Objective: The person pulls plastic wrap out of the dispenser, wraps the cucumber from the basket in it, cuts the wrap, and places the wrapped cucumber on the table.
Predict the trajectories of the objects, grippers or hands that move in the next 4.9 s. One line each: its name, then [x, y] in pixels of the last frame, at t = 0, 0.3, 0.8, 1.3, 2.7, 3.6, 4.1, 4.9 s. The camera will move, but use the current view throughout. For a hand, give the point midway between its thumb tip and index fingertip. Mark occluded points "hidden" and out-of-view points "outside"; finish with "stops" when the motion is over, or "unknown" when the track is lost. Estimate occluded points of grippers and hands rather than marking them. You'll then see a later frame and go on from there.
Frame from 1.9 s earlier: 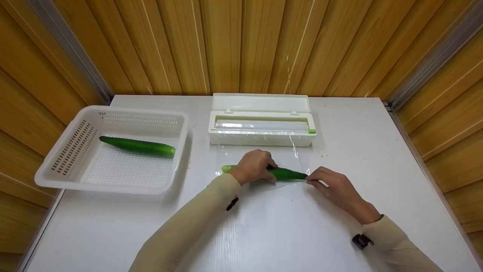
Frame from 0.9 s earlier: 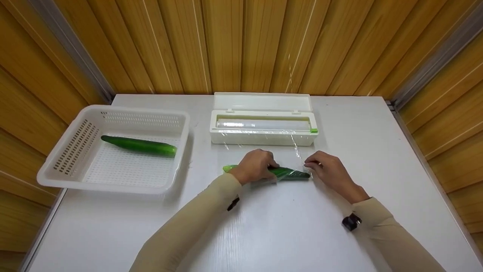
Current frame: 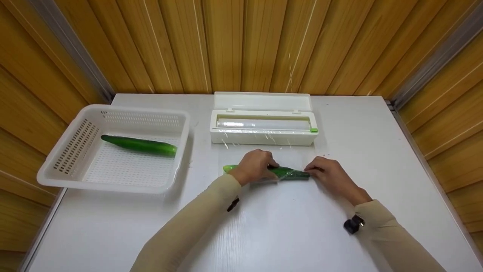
clear plastic wrap sheet: [278, 156] [278, 157] [277, 156] [277, 156] [265, 156] stops
left hand: [283, 175] [282, 175] [282, 175] [282, 173] [230, 190] [231, 168] [229, 163] [227, 160]

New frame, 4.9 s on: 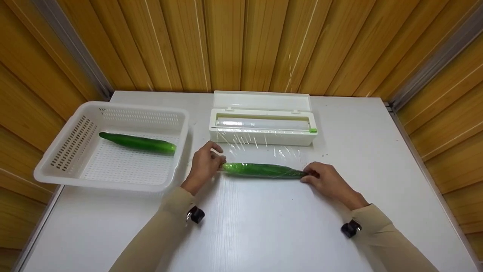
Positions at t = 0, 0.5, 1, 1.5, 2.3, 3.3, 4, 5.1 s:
left hand: [226, 159] [228, 166] [231, 173] [230, 171] [232, 173] [231, 173] [232, 161] [231, 166]
right hand: [305, 180] [305, 180] [306, 180] [306, 178] [307, 173] stops

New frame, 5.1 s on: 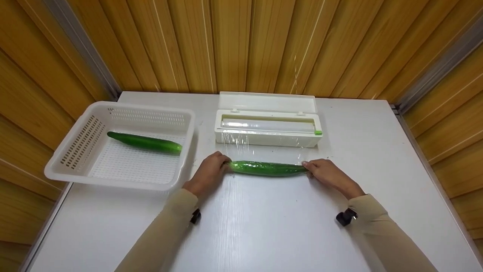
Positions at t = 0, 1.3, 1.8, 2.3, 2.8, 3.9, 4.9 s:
right hand: [310, 171] [308, 171] [308, 170] [309, 171] [308, 170] [326, 136] [320, 134]

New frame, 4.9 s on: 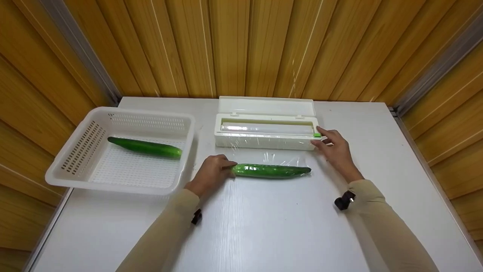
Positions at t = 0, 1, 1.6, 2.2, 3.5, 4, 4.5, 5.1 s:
green cucumber: [270, 172] [273, 171] [294, 174] stops
clear plastic wrap sheet: [269, 156] [269, 156] [255, 155] stops
left hand: [241, 172] [241, 172] [242, 170] [253, 157] [304, 132] [319, 135] stops

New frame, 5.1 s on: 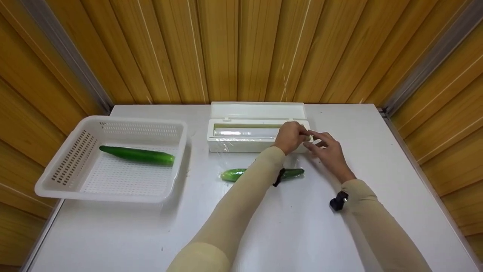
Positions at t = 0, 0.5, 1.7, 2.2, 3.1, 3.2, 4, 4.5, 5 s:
small green slide cutter: [306, 138] [305, 138] [303, 138] [300, 139] [289, 138] [287, 138] [268, 138] stops
left hand: [313, 139] [312, 140] [309, 139] [306, 139] [294, 139] [293, 140] [275, 139] [269, 139] [269, 140]

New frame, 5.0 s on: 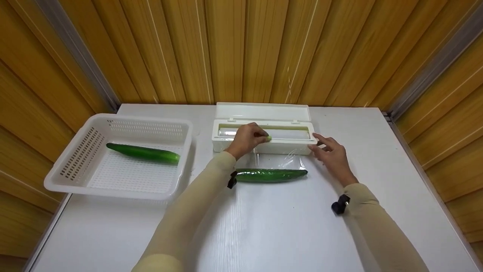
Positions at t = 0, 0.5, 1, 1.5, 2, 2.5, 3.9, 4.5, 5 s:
small green slide cutter: [269, 139] [268, 139] [262, 139] [242, 138] [232, 137] [224, 137] hidden hidden hidden
left hand: [273, 141] [272, 141] [267, 141] [247, 140] [236, 139] [228, 138] [231, 142] stops

